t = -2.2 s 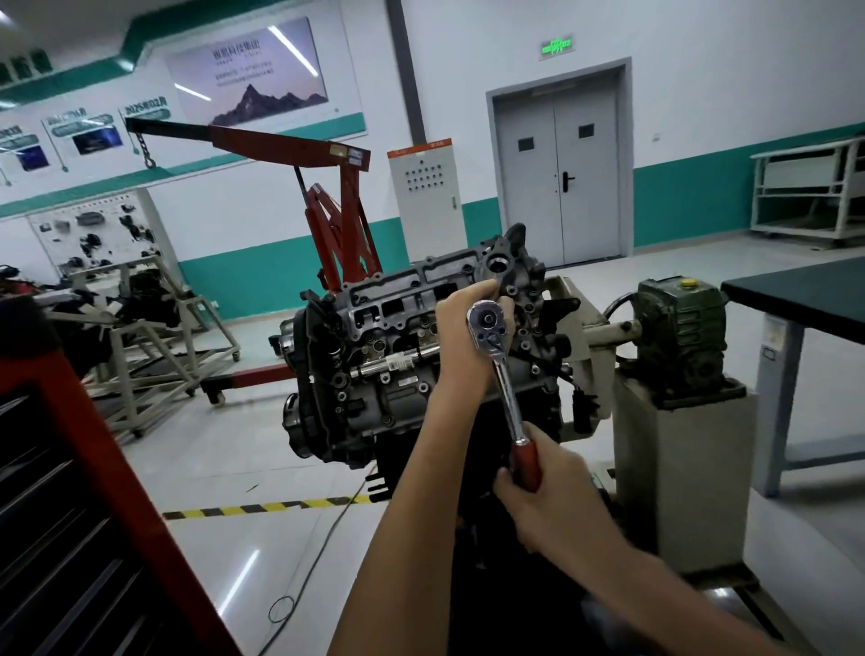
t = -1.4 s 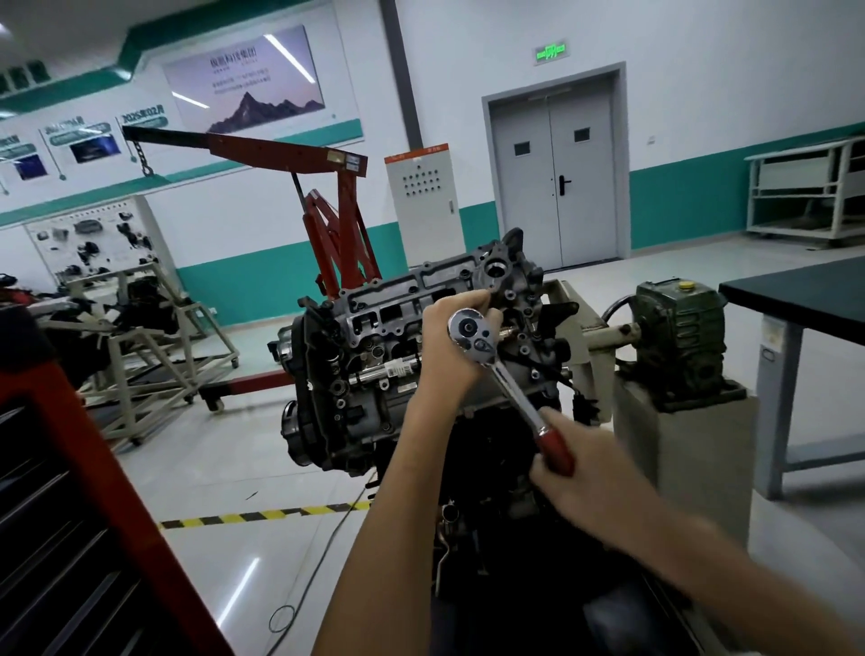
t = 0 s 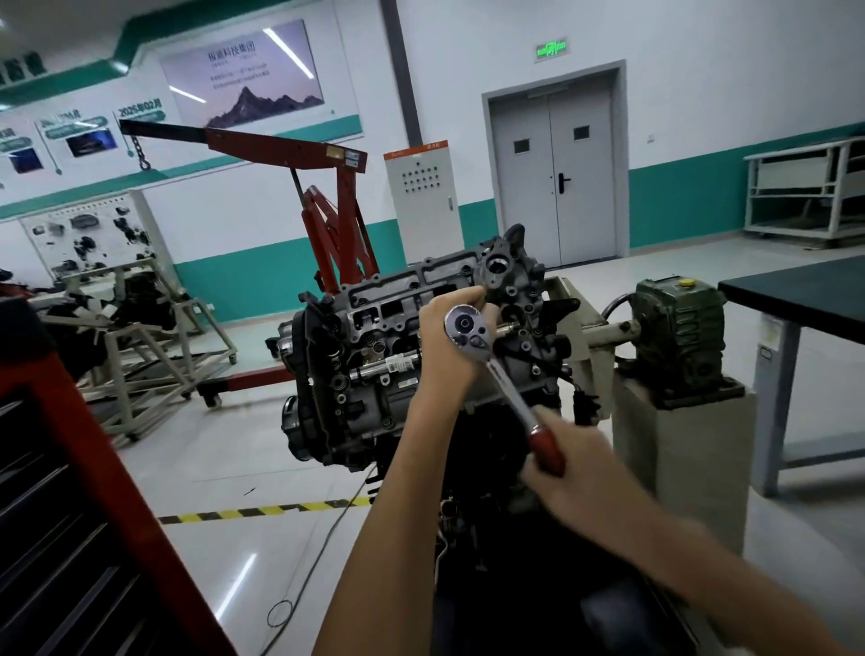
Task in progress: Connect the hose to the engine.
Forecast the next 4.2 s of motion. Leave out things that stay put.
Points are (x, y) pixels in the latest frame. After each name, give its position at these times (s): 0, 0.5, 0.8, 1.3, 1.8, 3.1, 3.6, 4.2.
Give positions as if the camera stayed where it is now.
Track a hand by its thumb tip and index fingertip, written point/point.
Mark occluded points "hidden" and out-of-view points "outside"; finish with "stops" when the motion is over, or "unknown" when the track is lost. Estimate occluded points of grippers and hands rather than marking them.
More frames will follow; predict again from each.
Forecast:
red-handled ratchet wrench: (508, 390) (505, 404) (540, 364) (485, 405) (523, 373) (546, 334) (507, 390) (478, 408)
right hand: (522, 463)/(527, 455) (493, 476)/(505, 475) (581, 420)/(573, 413) (458, 487)/(467, 484) (555, 429)/(555, 421) (599, 365)/(592, 353) (523, 465)/(522, 457) (461, 482)/(469, 478)

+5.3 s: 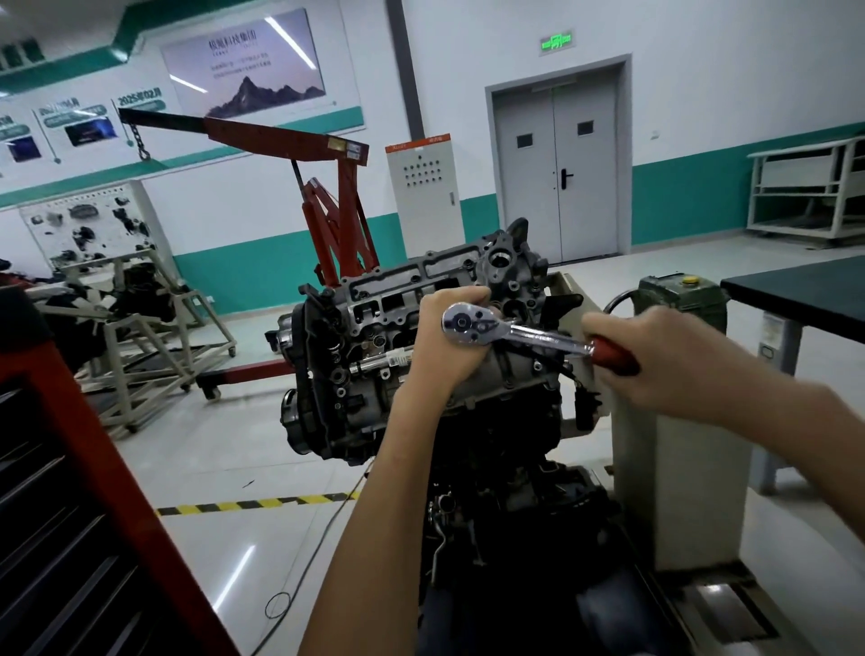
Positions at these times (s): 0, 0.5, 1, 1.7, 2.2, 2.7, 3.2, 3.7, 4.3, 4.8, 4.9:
red-handled ratchet wrench: (541, 339) (511, 388) (505, 400) (488, 399) (553, 342) (521, 380) (491, 399) (541, 374) (545, 342) (518, 375) (537, 341)
left hand: (487, 315)/(471, 331) (494, 307)/(478, 328) (509, 303)/(498, 313) (495, 300)/(481, 319) (503, 313)/(483, 336) (499, 312)/(487, 334) (499, 302)/(505, 316) (510, 305)/(502, 324) (497, 314)/(477, 334) (496, 312)/(480, 324) (492, 314)/(473, 328)
right hand: (598, 368)/(591, 359) (529, 460)/(531, 439) (472, 478)/(489, 477) (471, 473)/(486, 463) (611, 375)/(595, 357) (547, 452)/(538, 434) (462, 482)/(482, 481) (573, 443)/(573, 430) (602, 376)/(590, 361) (553, 447)/(534, 429) (595, 384)/(587, 384)

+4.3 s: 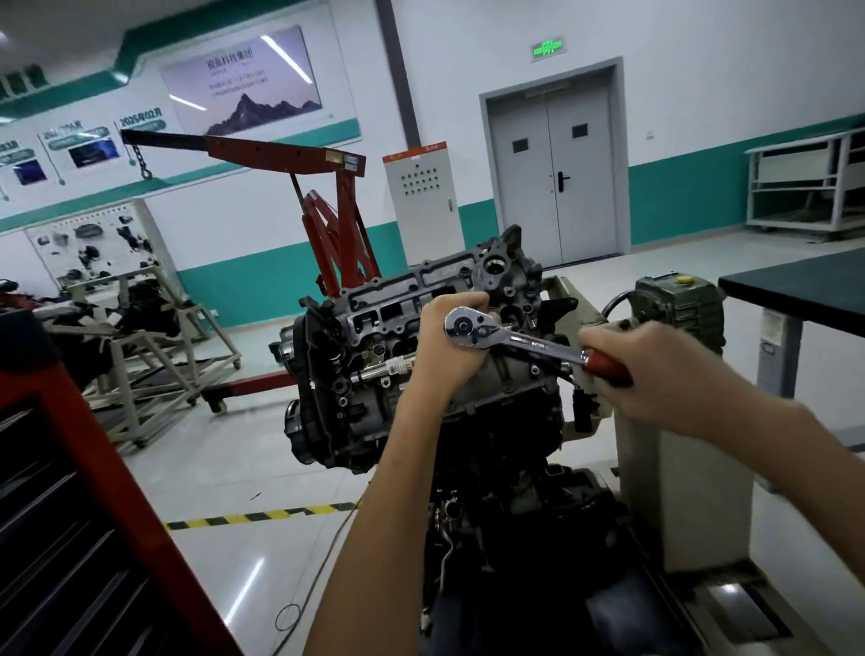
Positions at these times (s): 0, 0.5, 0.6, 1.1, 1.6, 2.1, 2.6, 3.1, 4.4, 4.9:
red-handled ratchet wrench: (538, 346) (512, 380) (529, 346) (481, 405) (496, 399) (523, 359) (493, 404) (484, 405) (497, 387) (522, 340)
left hand: (491, 320)/(471, 341) (489, 319)/(473, 331) (485, 321)/(467, 336) (490, 307)/(493, 328) (480, 310)/(472, 324) (477, 316)/(458, 340) (484, 309)/(472, 328) (472, 309)/(458, 332) (479, 308)/(467, 330) (477, 325)/(461, 341)
right hand: (595, 378)/(582, 364) (549, 449)/(530, 432) (588, 386)/(578, 386) (476, 483)/(479, 467) (512, 469)/(514, 450) (577, 405)/(562, 378) (497, 482)/(497, 464) (474, 488)/(501, 481) (515, 451)/(524, 454) (571, 372)/(579, 368)

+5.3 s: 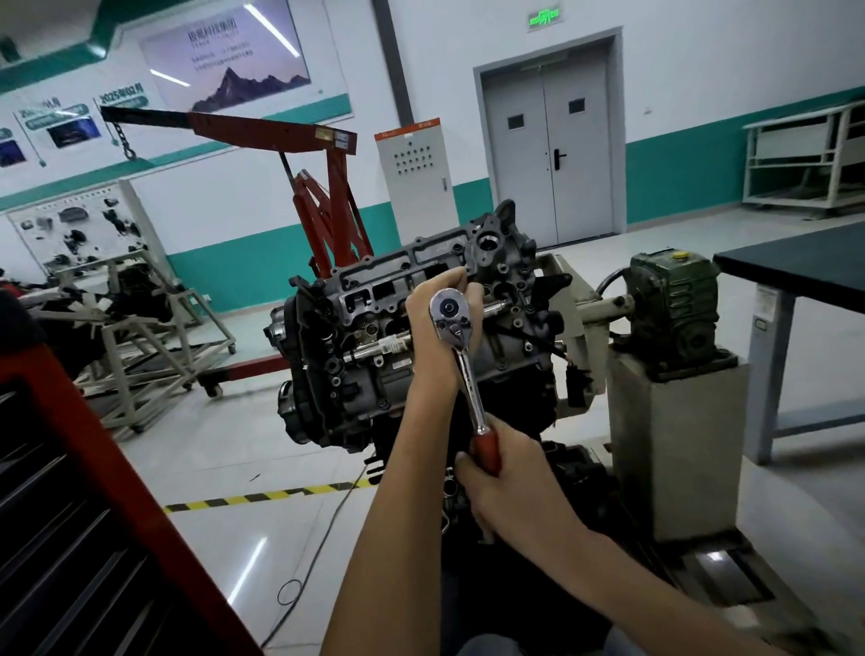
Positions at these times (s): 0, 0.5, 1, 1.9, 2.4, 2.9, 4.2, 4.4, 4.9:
red-handled ratchet wrench: (469, 381) (505, 356) (533, 315) (507, 353) (529, 310) (484, 371) (476, 378) (497, 348) (460, 388)
left hand: (475, 285)/(473, 313) (479, 281)/(474, 303) (486, 293)/(477, 312) (479, 278)/(475, 300) (489, 290)/(472, 307) (479, 284)/(475, 304) (485, 285)/(486, 306) (467, 298)/(451, 316) (472, 286)/(460, 310)
right hand: (457, 459)/(469, 464) (525, 418)/(533, 419) (578, 357)/(582, 354) (534, 412)/(539, 403) (580, 347)/(583, 350) (495, 439)/(499, 435) (457, 455)/(471, 457) (542, 404)/(541, 399) (443, 462)/(447, 459)

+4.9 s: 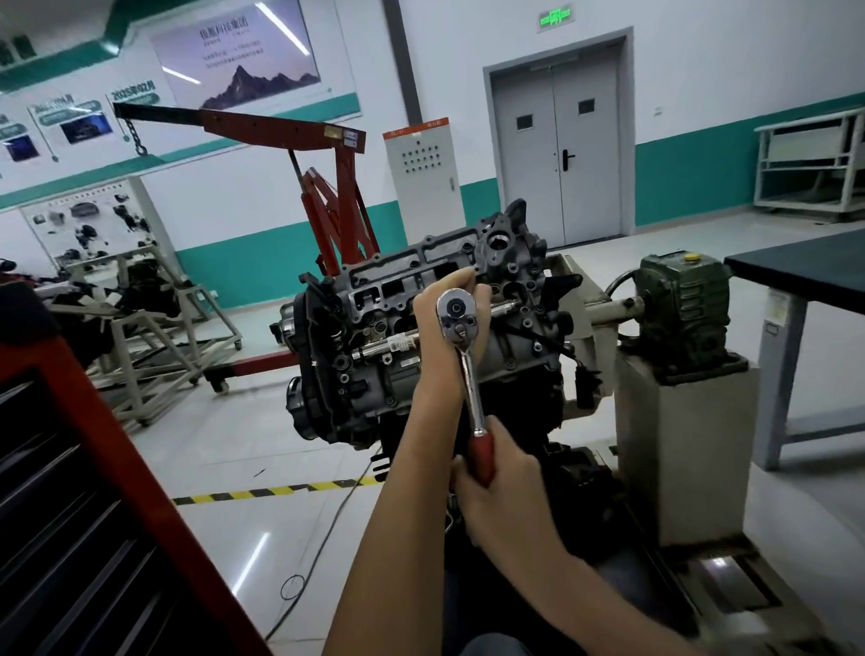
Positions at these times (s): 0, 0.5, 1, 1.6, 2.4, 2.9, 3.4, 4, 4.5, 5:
red-handled ratchet wrench: (470, 387) (513, 342) (496, 357) (472, 385) (499, 364) (473, 382) (527, 338) (527, 323) (484, 378) (498, 363)
left hand: (483, 285)/(472, 309) (478, 290)/(464, 316) (473, 294)/(452, 313) (474, 290)/(460, 309) (479, 296)/(467, 314) (482, 281)/(480, 305) (485, 298)/(475, 313) (476, 297)/(461, 318) (488, 281)/(485, 304) (480, 282)/(472, 301)
right hand: (452, 460)/(457, 457) (562, 387)/(555, 374) (532, 421)/(533, 409) (467, 462)/(469, 458) (525, 433)/(531, 429) (461, 460)/(470, 459) (575, 387)/(567, 378) (578, 367)/(573, 367) (483, 452)/(488, 449) (522, 428)/(522, 415)

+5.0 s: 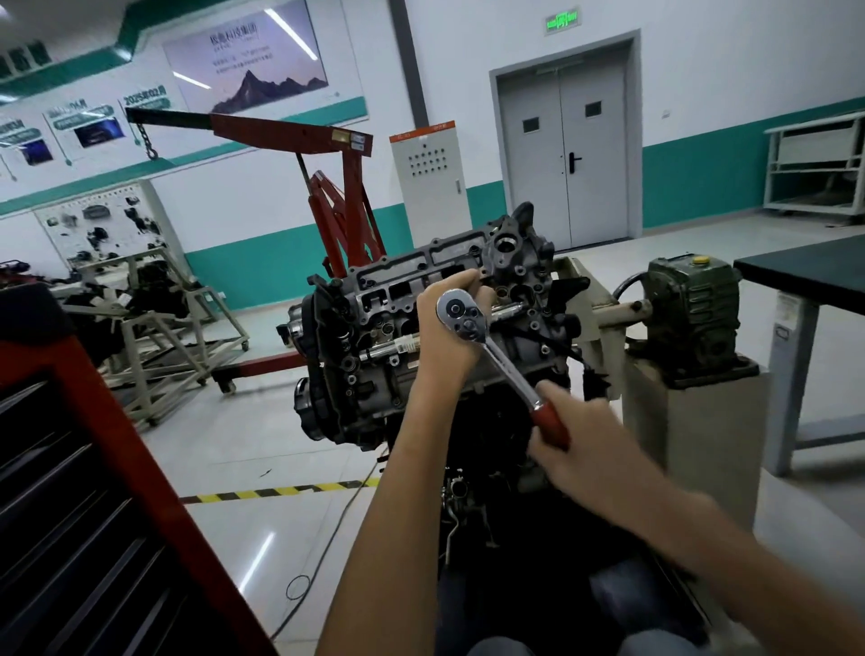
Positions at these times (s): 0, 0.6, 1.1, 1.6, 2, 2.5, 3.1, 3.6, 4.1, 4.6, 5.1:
red-handled ratchet wrench: (506, 367) (533, 331) (509, 353) (478, 388) (542, 320) (514, 368) (479, 387) (526, 349) (528, 339) (489, 389) (540, 344)
left hand: (488, 285)/(480, 304) (488, 300)/(481, 314) (485, 299)/(481, 308) (482, 289)/(471, 311) (492, 303)/(483, 320) (497, 299)/(486, 308) (489, 292)/(481, 319) (486, 305)/(472, 332) (483, 308)/(461, 326) (500, 299)/(488, 323) (493, 306)/(497, 312)
right hand: (529, 431)/(530, 418) (587, 365)/(578, 361) (553, 414)/(556, 410) (466, 466)/(476, 463) (598, 343)/(590, 335) (538, 439)/(549, 432) (461, 466)/(467, 463) (572, 401)/(564, 390) (582, 388)/(578, 388) (460, 467)/(476, 467) (585, 393)/(579, 377)

